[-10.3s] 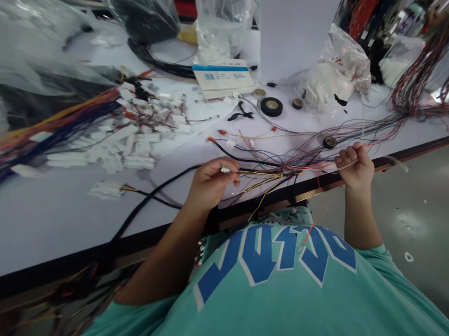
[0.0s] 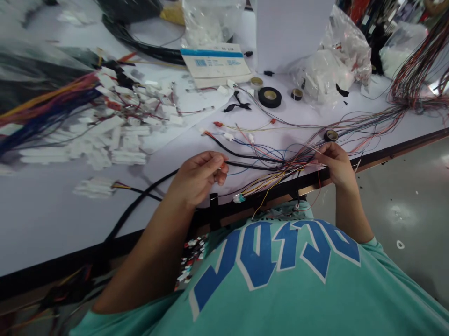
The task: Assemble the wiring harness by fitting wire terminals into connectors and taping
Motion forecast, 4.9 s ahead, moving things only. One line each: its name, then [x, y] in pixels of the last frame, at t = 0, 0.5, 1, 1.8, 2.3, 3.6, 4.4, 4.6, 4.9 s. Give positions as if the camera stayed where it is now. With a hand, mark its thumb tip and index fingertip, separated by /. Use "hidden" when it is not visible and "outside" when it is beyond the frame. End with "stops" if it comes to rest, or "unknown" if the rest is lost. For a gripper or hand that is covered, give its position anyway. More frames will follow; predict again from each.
multicolored wiring harness: [289, 164] [289, 165] [289, 165] [298, 161] [293, 160] [295, 164] [294, 164] [291, 164] [294, 162]
left hand: [230, 156]/[225, 162] [227, 157]/[223, 162] [224, 162]/[224, 161] [294, 158]/[293, 158] [292, 154]/[294, 154] [288, 162]/[289, 159] [280, 176]/[283, 179] [279, 178]/[281, 180] [273, 181]/[278, 180]
right hand: [316, 155]/[320, 155] [300, 143]/[299, 150] [327, 138]/[330, 148] [339, 158]/[330, 157] [302, 157]/[294, 157] [314, 169]/[304, 166] [306, 166]/[298, 164] [294, 173]/[289, 158] [293, 177]/[290, 180]

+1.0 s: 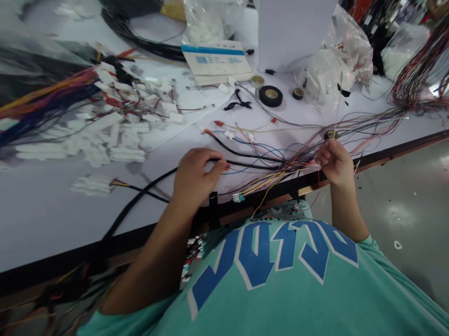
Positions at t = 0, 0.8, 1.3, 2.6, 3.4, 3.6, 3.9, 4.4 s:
multicolored wiring harness: [289, 164] [299, 161] [293, 160] [295, 164] stops
left hand: [223, 161]/[223, 160] [294, 157]/[293, 158] [293, 154]/[295, 153] [288, 162]/[289, 159] [280, 176]/[283, 179] [279, 178]/[281, 179] [273, 181]/[278, 180] [251, 176]/[264, 169]
right hand: [328, 138]/[330, 148] [340, 159]/[331, 157] [303, 157]/[295, 157] [314, 169]/[304, 166] [306, 166]/[298, 164] [294, 173]/[289, 157] [293, 177]/[290, 179] [309, 162]/[304, 167]

